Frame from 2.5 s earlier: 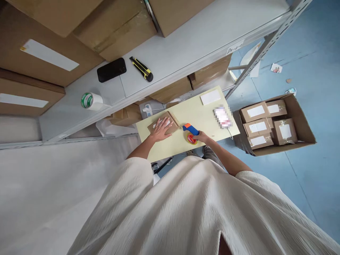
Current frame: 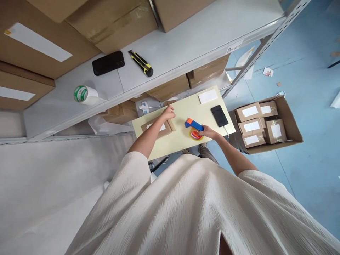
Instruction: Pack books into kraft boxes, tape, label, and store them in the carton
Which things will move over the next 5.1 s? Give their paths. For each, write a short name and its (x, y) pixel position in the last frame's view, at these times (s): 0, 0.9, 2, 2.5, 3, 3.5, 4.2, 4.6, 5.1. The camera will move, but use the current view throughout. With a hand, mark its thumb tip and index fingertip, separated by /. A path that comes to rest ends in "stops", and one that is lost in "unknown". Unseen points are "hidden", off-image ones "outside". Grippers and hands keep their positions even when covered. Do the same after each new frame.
small kraft box: (158, 128) (158, 128) (158, 128) (158, 127) (155, 130) (158, 132) (163, 130) (167, 128) (166, 126)
orange and blue tape dispenser: (194, 129) (196, 120) (189, 134) (183, 137) (182, 138) (182, 134) (190, 133) (195, 136) (194, 134)
left hand: (175, 117)/(174, 110) (186, 116)/(185, 118) (175, 122)/(178, 115) (172, 125)/(174, 122) (170, 135)/(170, 131) (171, 129)/(171, 126) (173, 122)/(171, 118) (173, 116)/(168, 109) (178, 137)/(178, 122)
right hand: (198, 135)/(197, 130) (198, 127)/(197, 123) (190, 140)/(192, 136) (183, 143)/(184, 140) (182, 143)/(182, 139) (185, 138)/(185, 136) (193, 139)/(191, 136) (198, 141)/(195, 138) (197, 140)/(196, 137)

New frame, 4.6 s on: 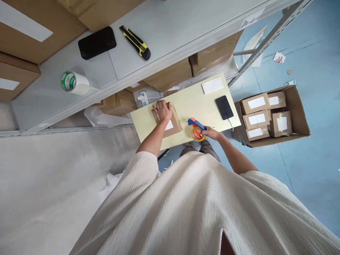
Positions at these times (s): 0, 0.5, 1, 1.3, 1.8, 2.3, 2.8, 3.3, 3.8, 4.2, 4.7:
small kraft box: (167, 120) (167, 118) (163, 115) (166, 115) (169, 116) (169, 114) (168, 113) (171, 113) (169, 110) stops
orange and blue tape dispenser: (197, 129) (196, 127) (198, 131) (195, 125) (197, 127) (199, 121) (198, 131) (196, 128) (199, 119) (205, 130) (192, 131)
left hand: (174, 107)/(168, 100) (179, 130)/(179, 114) (178, 114)/(167, 102) (175, 104)/(161, 101) (181, 124)/(178, 106) (182, 117)/(175, 102) (180, 103)/(169, 95) (180, 129)/(180, 113) (182, 120)/(177, 107) (181, 112)/(171, 100) (180, 110)/(170, 100)
right hand: (200, 134)/(197, 131) (199, 133)/(198, 130) (200, 136)/(198, 133) (196, 133)/(197, 129) (199, 132)/(198, 129) (201, 129)/(200, 126) (199, 136)/(198, 132) (198, 133)/(197, 130) (201, 124)/(201, 121) (207, 136)/(206, 132) (195, 136)/(194, 131)

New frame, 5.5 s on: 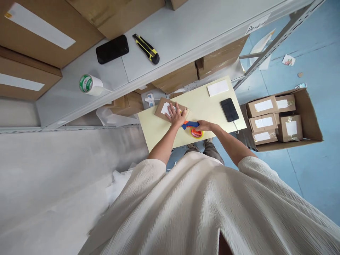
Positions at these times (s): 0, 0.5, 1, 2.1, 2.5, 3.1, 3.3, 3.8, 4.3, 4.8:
small kraft box: (172, 112) (171, 112) (171, 121) (179, 123) (182, 122) (181, 118) (182, 117) (181, 116) stops
orange and blue tape dispenser: (193, 128) (200, 128) (200, 69) (182, 30) stops
left hand: (184, 110)/(176, 102) (180, 111)/(174, 102) (180, 121)/(173, 112) (188, 123)/(182, 114) (171, 120)/(165, 113) (169, 123)/(165, 117) (173, 125)/(171, 116) (187, 122)/(183, 113) (207, 114)/(212, 106) (210, 110)/(212, 104)
right hand: (196, 131)/(196, 129) (200, 132)/(204, 128) (209, 75)/(211, 72) (195, 114)/(195, 107) (192, 115)/(196, 106) (193, 113)/(198, 105) (192, 116)/(198, 108) (217, 119)/(218, 114) (218, 107)/(218, 104) (212, 92)/(217, 87)

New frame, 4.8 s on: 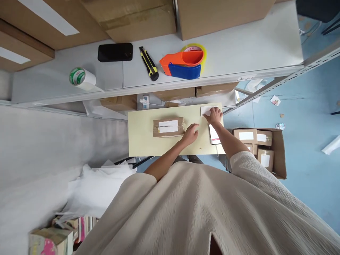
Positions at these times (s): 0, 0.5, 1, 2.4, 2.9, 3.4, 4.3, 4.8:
white adhesive label: (207, 111) (207, 111) (208, 108) (225, 117) (231, 119) (221, 116) (154, 138) (132, 149)
left hand: (196, 131)/(200, 125) (197, 132)/(201, 127) (203, 115)/(203, 111) (213, 109)/(215, 112) (211, 108)/(213, 109) (211, 112)/(212, 106) (160, 133)/(155, 127) (139, 139)/(136, 135)
right hand: (203, 113)/(209, 110) (205, 113)/(209, 109) (207, 112)/(211, 107) (231, 112)/(230, 114) (238, 116)/(237, 118) (228, 114)/(229, 117) (155, 133)/(157, 131) (135, 140)/(139, 137)

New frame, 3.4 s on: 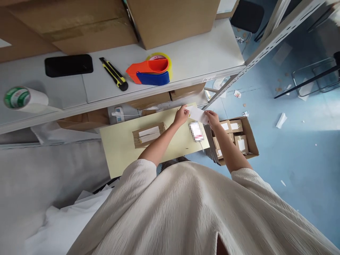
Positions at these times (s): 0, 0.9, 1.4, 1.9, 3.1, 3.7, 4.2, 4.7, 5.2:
white adhesive label: (198, 114) (136, 151) (111, 171) (90, 183) (83, 187) (89, 166) (85, 175) (85, 179) (96, 163)
left hand: (189, 113)/(188, 107) (143, 143)/(137, 139) (120, 156)/(116, 152) (99, 166)/(97, 163) (92, 171)/(86, 171) (63, 184)/(57, 186) (65, 185)/(60, 183) (87, 168)/(85, 168) (109, 153)/(103, 153)
right hand: (204, 111)/(205, 114) (138, 145)/(139, 141) (115, 158)/(120, 153) (96, 167)/(102, 162) (85, 176)/(96, 171) (98, 151)/(106, 151) (90, 163)/(98, 160) (93, 165)/(100, 163) (105, 165)/(109, 163)

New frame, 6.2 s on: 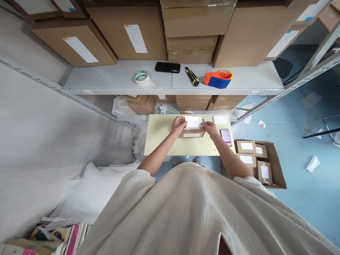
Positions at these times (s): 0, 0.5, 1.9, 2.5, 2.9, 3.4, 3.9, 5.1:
small kraft box: (191, 130) (191, 130) (191, 130) (192, 128) (193, 131) (218, 136) (267, 160) (254, 173)
white adhesive label: (193, 123) (192, 124) (190, 125) (191, 126) (193, 125) (219, 132) (266, 156) (252, 173)
left hand: (188, 122)/(184, 120) (184, 126)/(181, 123) (187, 135)/(189, 123) (184, 137)/(180, 124) (182, 129)/(181, 123) (204, 129)/(206, 125) (248, 147)/(253, 145) (242, 165)/(247, 164)
right hand: (199, 123)/(203, 126) (200, 126)/(201, 127) (192, 134)/(191, 123) (198, 133)/(201, 123) (203, 134)/(205, 125) (225, 146)/(234, 140) (274, 172)/(281, 170) (253, 182)/(251, 183)

